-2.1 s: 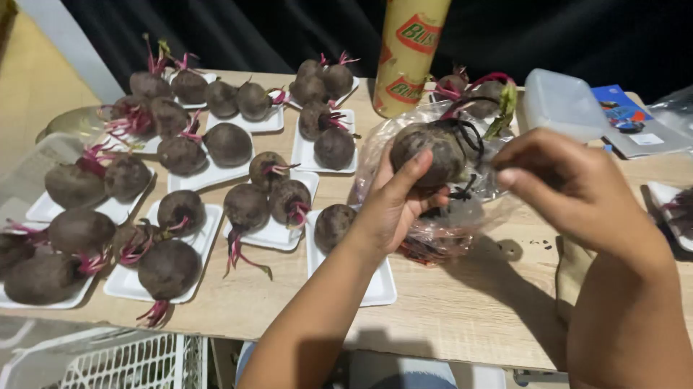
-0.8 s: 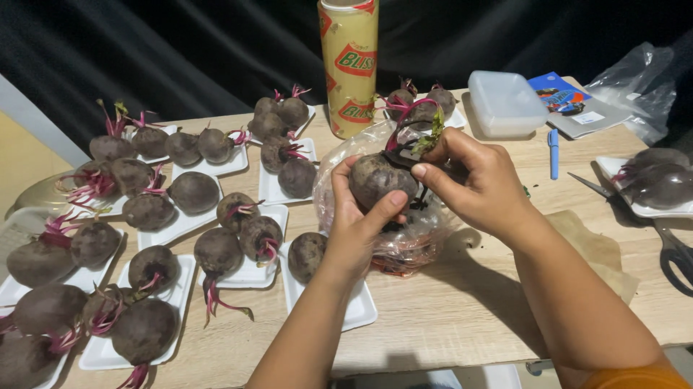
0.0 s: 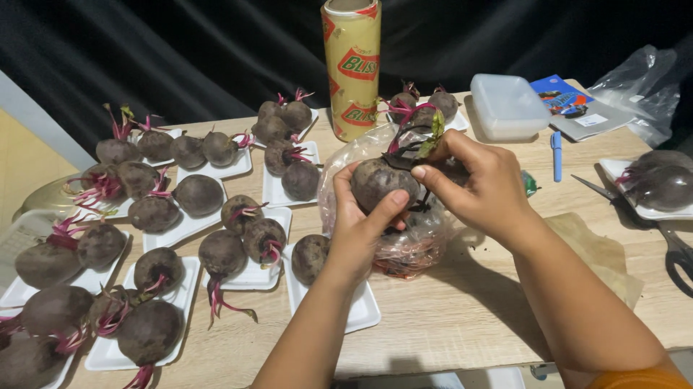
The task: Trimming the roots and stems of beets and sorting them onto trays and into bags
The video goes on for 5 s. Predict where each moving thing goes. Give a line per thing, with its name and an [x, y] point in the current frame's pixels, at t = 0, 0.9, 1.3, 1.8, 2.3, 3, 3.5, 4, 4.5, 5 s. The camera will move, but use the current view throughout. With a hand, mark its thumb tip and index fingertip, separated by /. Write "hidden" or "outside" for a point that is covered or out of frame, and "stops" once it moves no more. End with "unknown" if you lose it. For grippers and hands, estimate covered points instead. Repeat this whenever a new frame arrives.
green-handled utility knife: [460, 173] [462, 169] [455, 171] [464, 169] [481, 156] [477, 155] [484, 160] [513, 163] [517, 171] [522, 172]
left hand: [404, 195]/[366, 167] [378, 178]/[370, 166] [375, 180]/[378, 176] [371, 179]/[374, 181] [403, 196]/[363, 158] [395, 190]/[367, 151] [391, 191]/[360, 155] [403, 197]/[352, 158] [405, 200]/[350, 162] [407, 201]/[353, 164]
right hand: [420, 170]/[432, 162] [426, 169]/[430, 170] [417, 170]/[428, 169] [424, 171]/[434, 159] [445, 161]/[460, 162] [440, 166]/[441, 165] [441, 166]/[443, 156] [442, 169]/[460, 165] [450, 171]/[467, 167] [440, 178]/[462, 173]

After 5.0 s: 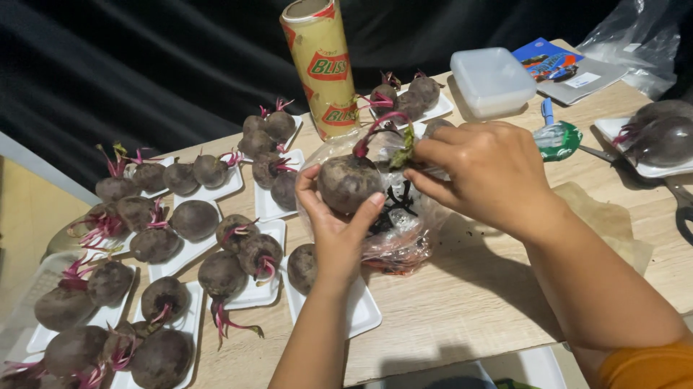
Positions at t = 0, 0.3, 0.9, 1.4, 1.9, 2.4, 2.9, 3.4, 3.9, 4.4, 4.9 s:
green-handled utility knife: [487, 151] [479, 161] [433, 171] [421, 176] [430, 163] [452, 162] [445, 137] [427, 171] [434, 132] [442, 135] [421, 165]
left hand: [378, 198]/[319, 169] [345, 189]/[324, 163] [339, 184]/[345, 170] [351, 183]/[340, 165] [354, 180]/[315, 161] [308, 176]/[357, 165] [319, 182]/[363, 161] [358, 188]/[335, 154] [366, 191]/[326, 155] [353, 186]/[328, 156] [303, 178]/[353, 155]
right hand: [407, 170]/[429, 161] [420, 175]/[431, 166] [401, 151]/[399, 163] [390, 150]/[395, 170] [401, 148]/[404, 160] [411, 175]/[417, 171] [416, 145]/[420, 139] [400, 189]/[397, 174] [407, 146]/[393, 108] [434, 149]/[413, 117] [404, 155]/[381, 136]

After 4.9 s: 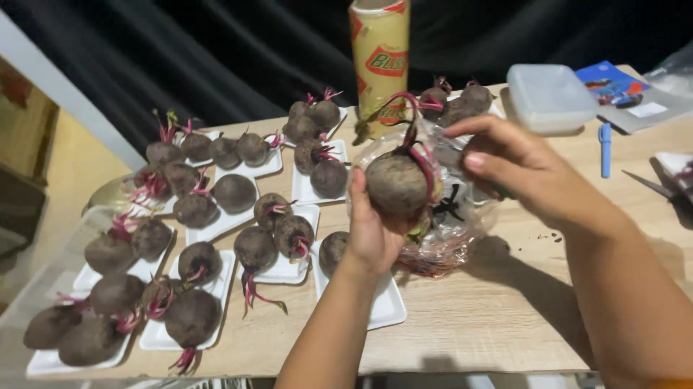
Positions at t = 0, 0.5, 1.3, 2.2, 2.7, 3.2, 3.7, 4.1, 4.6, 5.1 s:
beet with long curved pink stems and green leaf: [400, 183] [409, 188] [409, 187] [417, 189] [386, 178] [388, 170] [405, 169] [406, 174] [420, 182] [413, 180]
green-handled utility knife: [482, 173] [495, 197] [510, 218] [507, 215] [490, 177] [519, 195] [506, 199] [515, 200] [516, 184] [529, 173]
left hand: [356, 169]/[405, 154] [373, 176]/[428, 184] [378, 180]/[421, 181] [404, 184]/[407, 165] [395, 199]/[364, 150] [422, 187]/[361, 145] [423, 195]/[361, 146] [434, 201]/[372, 148] [443, 204]/[398, 149] [438, 202]/[390, 151]
right hand: [467, 160]/[444, 139] [464, 164]/[436, 133] [461, 159]/[439, 134] [457, 155]/[444, 140] [469, 166]/[449, 147] [459, 210]/[460, 192] [471, 217]/[444, 174] [478, 212]/[456, 180] [471, 187]/[451, 149] [488, 169]/[469, 133]

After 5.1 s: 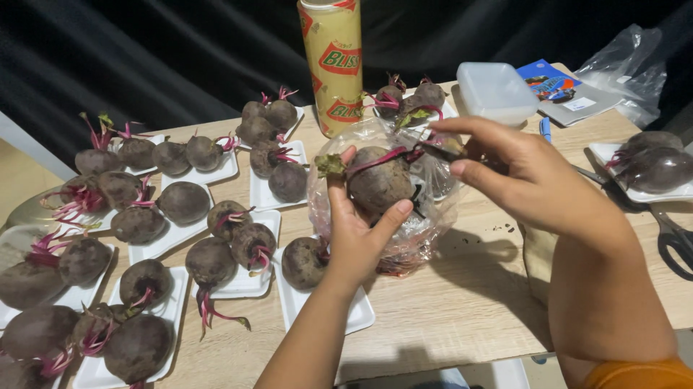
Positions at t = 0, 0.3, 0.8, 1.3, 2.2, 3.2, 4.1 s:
beet with long curved pink stems and green leaf: [379, 180] [374, 178] [374, 181] [369, 184] [307, 320] [210, 326] [210, 326]
green-handled utility knife: [493, 170] [511, 162] [527, 159] [520, 175] [512, 307] [513, 305] [559, 317]
white foam tray: [324, 285] [324, 285] [324, 285] [324, 285] [324, 285] [318, 291] [249, 335]
left hand: [406, 203]/[354, 151] [400, 199]/[348, 150] [401, 201]/[349, 154] [383, 203]/[347, 162] [337, 353]/[299, 293] [284, 345]/[285, 316] [185, 359]/[150, 349]
right hand: [454, 167]/[433, 131] [472, 158]/[457, 122] [479, 152]/[466, 128] [480, 184]/[460, 144] [492, 294]/[492, 276] [497, 291]/[496, 273] [501, 294]/[501, 276]

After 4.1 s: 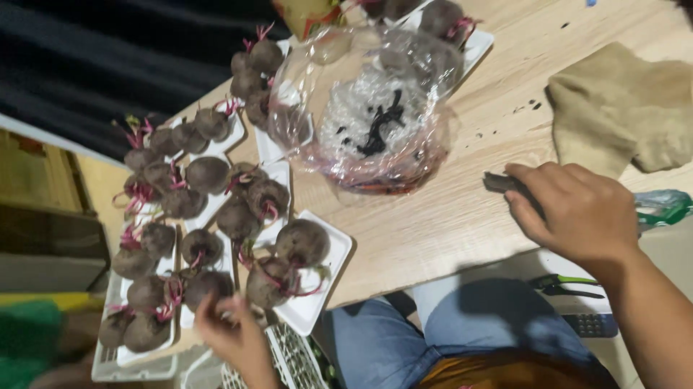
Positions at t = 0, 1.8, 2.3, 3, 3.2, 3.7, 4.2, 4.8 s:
green-handled utility knife: [585, 198] outside outside [687, 178] [681, 211] [525, 334] [488, 319] [602, 212]
plastic-wrapped foam tray of beets: hidden hidden [441, 244] [419, 246] [381, 256] stops
left hand: [236, 299]/[210, 296] [350, 327]/[327, 323] [456, 292]/[424, 226] [463, 269]/[429, 217] [411, 288]/[401, 238] [402, 291]/[394, 243] stops

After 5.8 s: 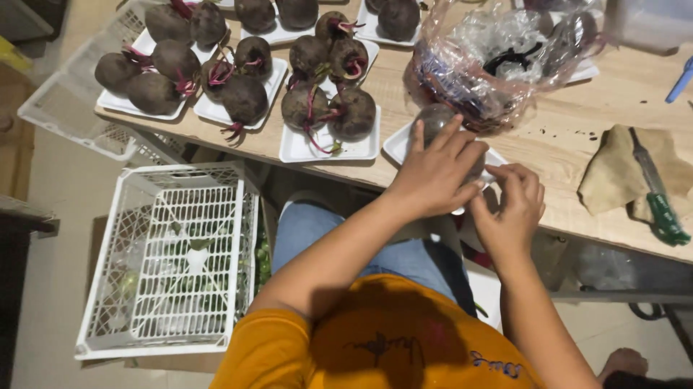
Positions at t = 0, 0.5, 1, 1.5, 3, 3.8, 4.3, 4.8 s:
plastic-wrapped foam tray of beets: [446, 157] [449, 156] [449, 155] [449, 161] [457, 155] [448, 162] [450, 149] [419, 122]
left hand: [477, 189]/[483, 149] [483, 184]/[486, 144] [474, 179]/[479, 140] [489, 177]/[492, 160] [407, 133]/[418, 136] [431, 166]/[418, 140] [447, 194]/[489, 151] [399, 97]/[393, 72]
right hand: [475, 193]/[488, 173] [501, 169]/[505, 174] [504, 169]/[509, 168] [492, 184]/[495, 179] [518, 161]/[523, 178] [554, 144]/[557, 139] [566, 164]/[575, 148] [569, 156]/[576, 143]

